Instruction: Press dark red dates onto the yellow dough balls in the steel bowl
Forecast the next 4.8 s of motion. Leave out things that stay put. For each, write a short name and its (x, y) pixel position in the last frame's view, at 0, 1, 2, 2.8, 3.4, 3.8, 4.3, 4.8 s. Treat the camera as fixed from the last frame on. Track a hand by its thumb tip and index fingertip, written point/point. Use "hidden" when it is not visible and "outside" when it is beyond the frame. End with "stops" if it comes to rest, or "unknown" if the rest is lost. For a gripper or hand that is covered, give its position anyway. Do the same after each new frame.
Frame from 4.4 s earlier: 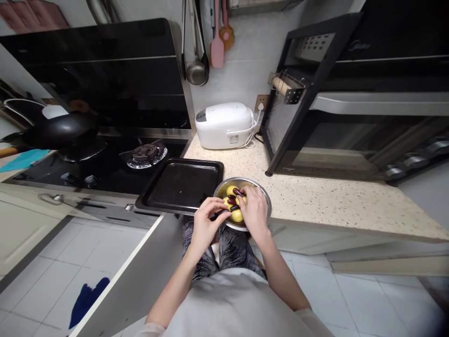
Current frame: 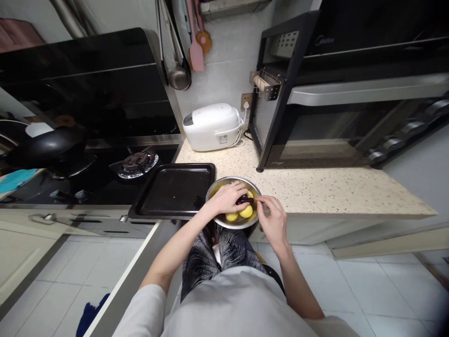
first handful of dark red dates: (243, 199) (183, 181) (151, 204) stops
second handful of dark red dates: (224, 204) (224, 204) (224, 204) (225, 205) (225, 201) (220, 195) (162, 199) hidden
left hand: (249, 204)/(246, 198) (192, 179)/(187, 181) (186, 193)/(183, 186) (228, 211)/(229, 204) (225, 206)/(230, 201) (231, 197)/(230, 194) (170, 198)/(171, 197) (165, 202)/(164, 198)
right hand: (261, 202)/(254, 202) (239, 209)/(236, 202) (240, 214)/(240, 217) (240, 206)/(239, 208) (239, 204)/(236, 204) (233, 199)/(232, 198) (256, 197)/(261, 189) (252, 204)/(255, 204)

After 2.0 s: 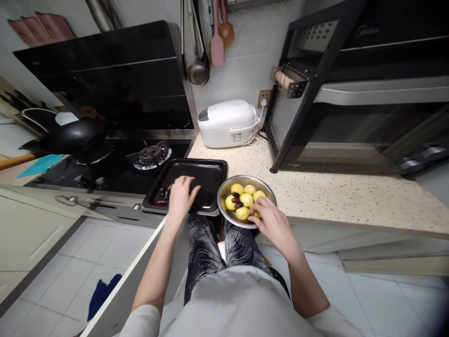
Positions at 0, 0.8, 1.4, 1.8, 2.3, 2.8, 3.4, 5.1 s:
steel bowl: (246, 200) (246, 200) (246, 200) (246, 200) (249, 201) (250, 200) (250, 196) (201, 169)
second handful of dark red dates: (236, 200) (239, 203) (239, 199) (236, 192) (175, 191) hidden hidden (171, 199)
left hand: (198, 188)/(195, 180) (239, 210)/(241, 203) (237, 204)/(242, 200) (245, 195)/(243, 193) (182, 192)/(183, 190) (176, 195)/(176, 191) (177, 196)/(178, 192) (200, 178)/(190, 172)
right hand: (252, 213)/(251, 217) (252, 206)/(250, 208) (251, 203)/(249, 204) (246, 198)/(245, 197) (269, 198)/(275, 191) (265, 205)/(266, 205) (268, 199)/(266, 200) (209, 177)/(195, 171)

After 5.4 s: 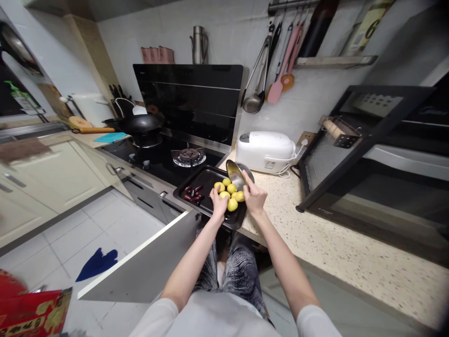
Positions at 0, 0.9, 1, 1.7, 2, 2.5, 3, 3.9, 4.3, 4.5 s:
steel bowl: (240, 174) (281, 211) (280, 218) (266, 226) stops
yellow dough ball: hidden hidden hidden (236, 202) (258, 221) (265, 224) (273, 224) (273, 234) stops
left hand: (227, 197)/(221, 186) (230, 205)/(231, 198) (225, 202)/(228, 197) (236, 207)/(238, 198) (257, 227)/(262, 218) (258, 230)/(264, 220) (257, 236)/(263, 232) (231, 206)/(232, 198) (234, 209)/(233, 200) (237, 208)/(236, 197)
right hand: (249, 186)/(245, 174) (302, 221)/(306, 211) (302, 228)/(304, 218) (292, 229)/(291, 224) (279, 234)/(276, 222) (265, 231)/(264, 220) (273, 228)/(273, 219) (273, 239)/(269, 229) (273, 238)/(270, 228) (273, 234)/(271, 225)

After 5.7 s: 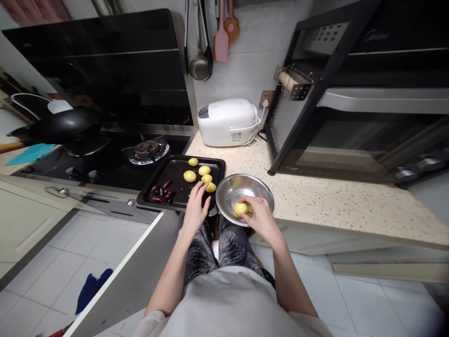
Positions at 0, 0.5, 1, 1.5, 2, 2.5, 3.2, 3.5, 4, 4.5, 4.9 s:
yellow dough ball: (210, 187) (210, 189) (217, 192) (252, 191) (251, 192) (248, 193) (236, 196) stops
yellow dough ball: (207, 179) (207, 179) (207, 179) (207, 179) (207, 179) (207, 179) (207, 182) (215, 182) (232, 203) (232, 204) (232, 207)
left hand: (209, 196)/(210, 183) (208, 194)/(213, 183) (217, 198)/(219, 189) (235, 211)/(238, 198) (235, 212)/(240, 205) (217, 194)/(223, 186) (206, 184)/(212, 180) (218, 186)/(218, 177) (233, 208)/(237, 201) (230, 206)/(234, 203) (229, 202)/(235, 195)
right hand: (242, 212)/(239, 206) (242, 213)/(239, 203) (237, 205)/(235, 196) (249, 197)/(250, 186) (251, 195)/(248, 187) (252, 194)/(248, 188) (253, 199)/(247, 193) (251, 199)/(246, 195) (246, 200)/(242, 197) (237, 196)/(234, 189) (236, 197)/(229, 191)

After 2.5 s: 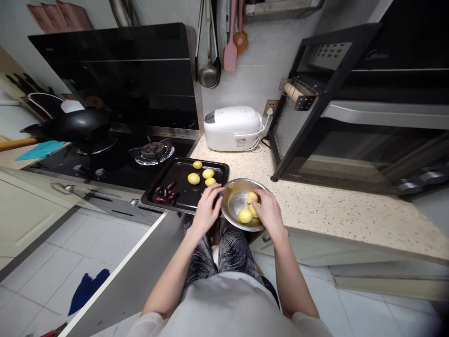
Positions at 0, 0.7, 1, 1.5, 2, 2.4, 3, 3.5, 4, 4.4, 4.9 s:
yellow dough ball: (252, 198) (241, 199) stops
yellow dough ball: (210, 182) (211, 184) (220, 185) (235, 206) (235, 208) stops
yellow dough ball: (194, 179) (194, 179) (194, 179) (194, 179) (194, 179) (194, 179) (194, 179) (203, 182) (239, 198) (248, 195) (247, 193)
left hand: (221, 197)/(227, 190) (209, 187)/(216, 183) (222, 189)/(222, 180) (237, 211)/(240, 205) (233, 209)/(237, 207) (232, 206)/(238, 199) (207, 185)/(208, 173) (205, 186)/(206, 177) (245, 204)/(242, 189) (235, 209)/(236, 193) (231, 208)/(233, 194)
right hand: (255, 199)/(251, 193) (256, 204)/(250, 198) (254, 204)/(249, 199) (249, 205)/(245, 202) (240, 200)/(237, 193) (239, 201)/(232, 194) (247, 199)/(237, 194) (259, 200)/(250, 196) (242, 206)/(236, 190) (248, 199)/(248, 188) (248, 196)/(249, 187)

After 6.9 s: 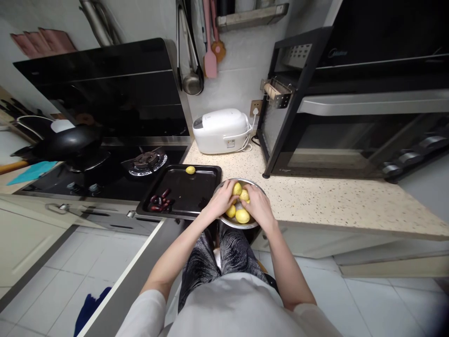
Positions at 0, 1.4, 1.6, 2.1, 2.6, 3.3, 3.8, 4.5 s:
small yellow dough ball: (190, 169) (190, 169) (190, 169) (190, 169) (192, 170) (233, 191) (240, 203) (241, 202)
left hand: (237, 196)/(240, 183) (235, 201)/(235, 198) (235, 201)/(235, 196) (233, 201)/(236, 192) (193, 176)/(197, 166) (236, 196)/(239, 188) (241, 207)/(245, 203) (241, 208)/(245, 206)
right hand: (244, 200)/(242, 190) (250, 199)/(246, 190) (250, 198)/(245, 190) (253, 205)/(246, 194) (255, 207)/(250, 200) stops

